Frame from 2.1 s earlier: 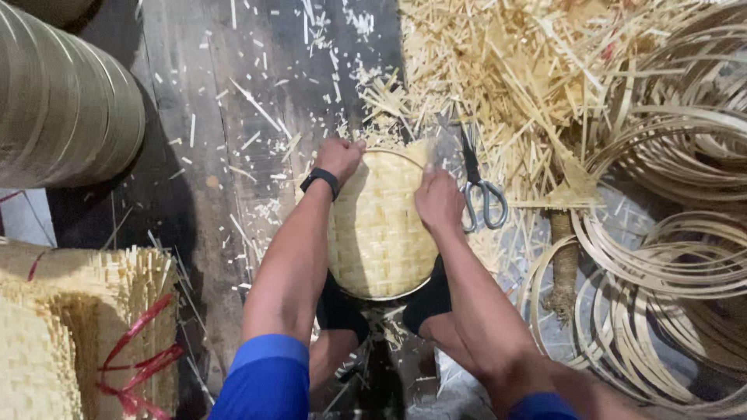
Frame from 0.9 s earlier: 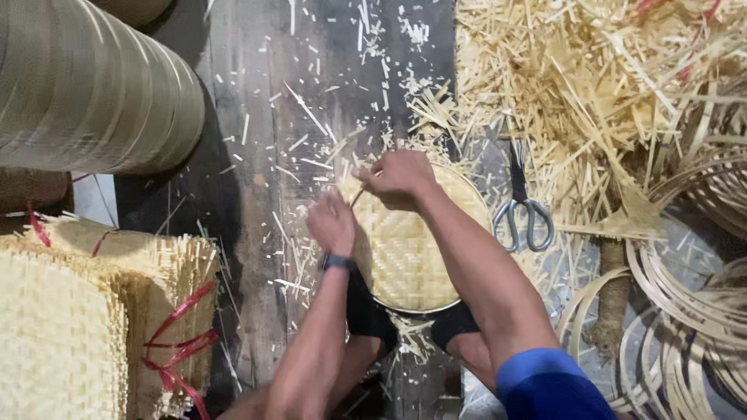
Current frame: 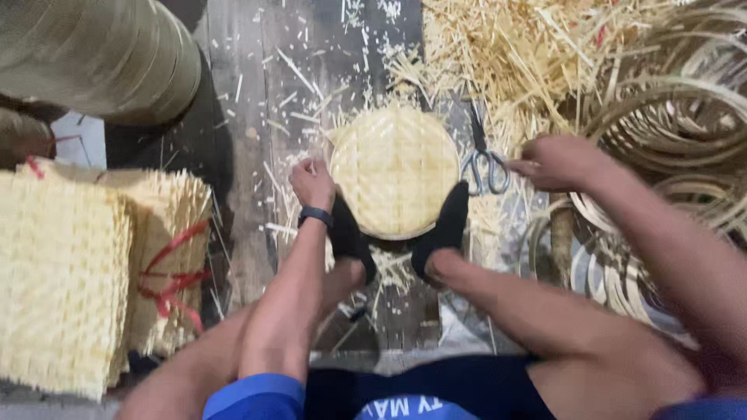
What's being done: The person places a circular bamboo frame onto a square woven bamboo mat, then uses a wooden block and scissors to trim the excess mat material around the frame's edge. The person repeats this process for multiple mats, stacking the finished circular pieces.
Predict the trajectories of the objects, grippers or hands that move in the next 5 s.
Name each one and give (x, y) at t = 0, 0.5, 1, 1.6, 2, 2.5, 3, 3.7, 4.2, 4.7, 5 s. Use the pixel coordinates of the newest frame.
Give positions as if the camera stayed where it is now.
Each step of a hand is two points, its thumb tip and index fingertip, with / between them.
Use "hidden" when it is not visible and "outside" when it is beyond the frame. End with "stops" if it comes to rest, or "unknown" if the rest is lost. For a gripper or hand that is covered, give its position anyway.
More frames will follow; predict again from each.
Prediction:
round woven bamboo tray: (393, 173) (396, 192) (402, 222) (400, 223) (400, 237) (395, 220) (386, 220) (388, 222) (384, 223) (377, 229) (377, 231)
round wooden block: hidden hidden (400, 204) (401, 221) (401, 234) (396, 218) (387, 219) (389, 221) (385, 223) (378, 228) (378, 230)
scissors: (481, 152) (481, 152) (481, 152) (481, 152) (481, 152) (492, 186) (460, 236) (464, 209) (467, 203) (477, 206) (450, 200)
left hand: (319, 159)/(310, 164) (322, 187)/(328, 192) (301, 199)/(324, 198) (389, 235)/(349, 207) (387, 235)/(355, 204) (437, 229)/(413, 183) (430, 236)/(416, 192) (419, 253)/(426, 207) (404, 262)/(422, 223) (419, 240)/(382, 212) (413, 261)/(392, 221)
right hand: (500, 166)/(519, 166) (465, 181)/(463, 187) (498, 186)/(484, 189) (415, 213)/(418, 177) (430, 223)/(437, 195) (484, 219)/(500, 204) (449, 242)/(450, 245) (467, 224)/(483, 218) (465, 214)/(482, 203) (473, 216)/(492, 208) (459, 213)/(471, 203)

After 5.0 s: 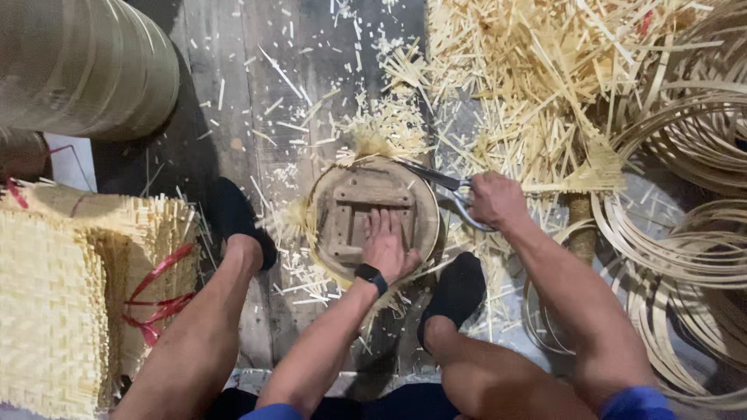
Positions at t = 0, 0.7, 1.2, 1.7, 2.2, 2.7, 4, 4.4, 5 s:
scissors: (453, 187) (460, 188) (466, 192) (465, 191) (442, 180) (440, 176) (432, 178) (446, 180) (442, 182)
left hand: (413, 251)/(391, 210) (406, 266)/(399, 220) (406, 231)/(371, 195) (416, 228)/(377, 187) (410, 244)/(387, 191) (400, 260)/(399, 203) (416, 254)/(389, 205) (407, 268)/(395, 213) (387, 277)/(398, 224)
right hand: (464, 199)/(478, 188) (465, 204)/(482, 186) (462, 204)/(486, 191) (455, 198)/(477, 184) (454, 193)/(465, 179) (450, 186)/(466, 173) (466, 183)/(469, 170) (458, 185)/(472, 171) (457, 190)/(468, 177)

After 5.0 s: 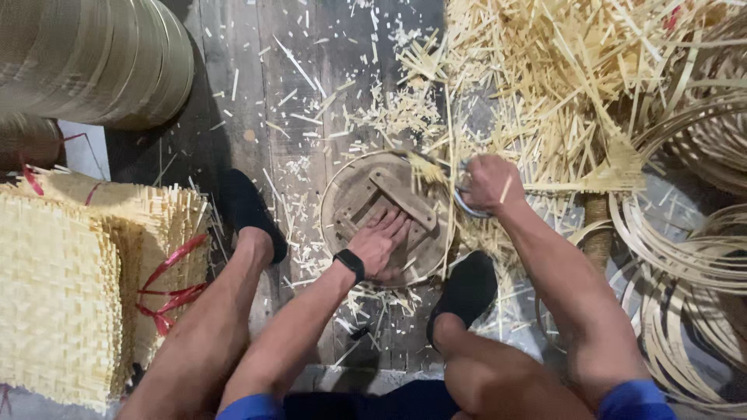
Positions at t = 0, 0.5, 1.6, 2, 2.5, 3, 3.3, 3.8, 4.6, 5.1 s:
round woven bamboo tray: (388, 218) (386, 221) (382, 222) (381, 217) (385, 222) (382, 228) (383, 226) (388, 219) (395, 200) (391, 171)
round wooden block: (388, 218) (386, 221) (382, 221) (385, 219) (385, 219) (385, 225) (384, 225) (385, 219) (394, 202) (405, 190)
scissors: (453, 176) (458, 180) (576, 229) (582, 163) (528, 157) (522, 157) stops
left hand: (395, 272)/(407, 219) (378, 266)/(404, 231) (375, 264)/(397, 244) (375, 261)/(393, 243) (405, 167)/(405, 156) (412, 166)/(409, 161) (393, 158)/(384, 160) (332, 189)/(326, 191) (361, 245)/(360, 254) (356, 232)/(340, 210)
right hand: (468, 185)/(479, 172) (470, 185)/(481, 171) (570, 244)/(574, 245) (584, 153)/(593, 158) (498, 197)/(512, 192) (445, 220)/(448, 221) (445, 221)/(449, 223) (448, 216)/(453, 213) (455, 219)/(463, 216) (405, 192)/(407, 183)

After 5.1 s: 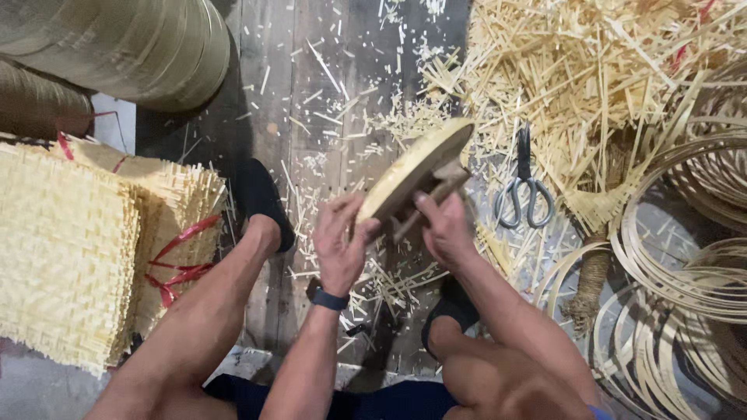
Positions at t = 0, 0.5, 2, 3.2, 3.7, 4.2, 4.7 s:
round woven bamboo tray: (411, 171) (384, 174) hidden hidden hidden hidden hidden
round wooden block: (425, 187) (477, 251) (391, 192) hidden (327, 195) hidden hidden
square woven bamboo mat: (58, 251) (58, 251) outside (395, 199) (392, 197) (384, 197) (395, 200)
left hand: (376, 219)/(363, 198) (349, 217)/(350, 213) (261, 233)/(264, 218) (331, 201)/(320, 199) (342, 229)/(337, 230) (331, 213)/(315, 208) (339, 212)/(318, 204)
right hand: (422, 191)/(423, 185) (515, 253)/(494, 244) (446, 232)/(423, 241) (453, 216)/(468, 207) (384, 237)/(387, 204) (385, 239)/(385, 205) (672, 210)/(722, 195)

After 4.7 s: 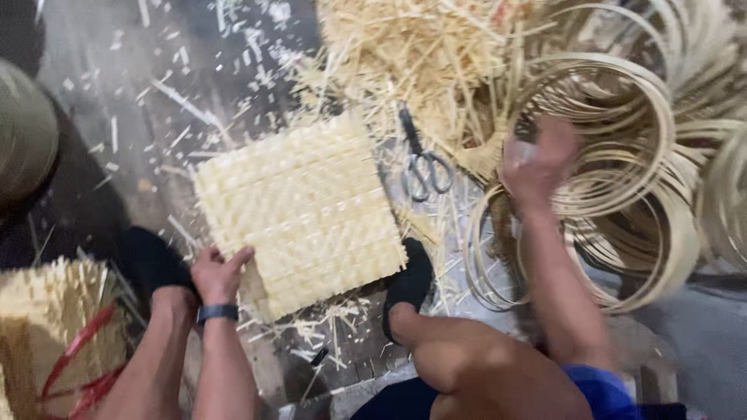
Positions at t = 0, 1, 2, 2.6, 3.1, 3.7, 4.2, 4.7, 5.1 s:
square woven bamboo mat: (301, 217) (298, 212) (298, 212) (298, 212) (298, 212) (298, 212) (298, 212) (298, 212) (310, 201)
bamboo hoop: hidden outside (309, 206) (274, 201) (294, 222) (295, 218) (302, 216) (298, 210) (301, 206)
left hand: (248, 251)/(222, 252) (230, 235)/(182, 231) (164, 221)/(197, 225) (165, 240)/(184, 247) (226, 252)/(221, 247) (230, 245)/(223, 243) (239, 241)/(233, 240) (257, 170)/(243, 154) (258, 142)/(259, 138)
right hand: (512, 143)/(536, 121) outside (417, 141)/(401, 105) (373, 170)/(371, 143) (356, 187)/(361, 175) (361, 186)/(365, 179) (366, 184)/(370, 178) (306, 276)/(301, 228) (300, 277)/(290, 240)

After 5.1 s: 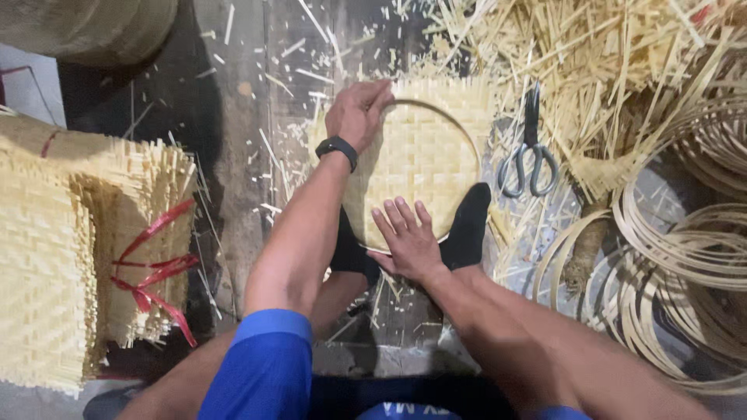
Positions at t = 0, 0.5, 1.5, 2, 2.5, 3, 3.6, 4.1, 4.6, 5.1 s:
round wooden block: hidden hidden hidden hidden hidden hidden hidden (387, 169) (394, 176) (407, 194)
square woven bamboo mat: (409, 169) (400, 175) (404, 180) (397, 183) (394, 172) (390, 200) (382, 185) (388, 168) (395, 177) (409, 195)
bamboo hoop: (409, 177) (401, 167) (407, 177) (400, 183) (394, 174) (390, 200) (382, 185) (388, 171) (395, 177) (409, 195)
left hand: (388, 89)/(388, 84) (387, 86)/(379, 100) (332, 112)/(319, 109) (320, 153)/(320, 162) (317, 146)/(314, 148) (313, 189)/(290, 177) (298, 162)/(315, 168) (289, 150)/(308, 155) (377, 194)/(351, 162) (418, 180)/(384, 153)
right hand: (372, 244)/(377, 203) (413, 91)/(413, 93) (342, 98)/(357, 110) (329, 126)/(365, 127) (360, 252)/(347, 220) (401, 224)/(393, 197) (456, 167)/(443, 169) (472, 168)/(456, 177) (410, 173)/(400, 134) (479, 174)/(489, 159)

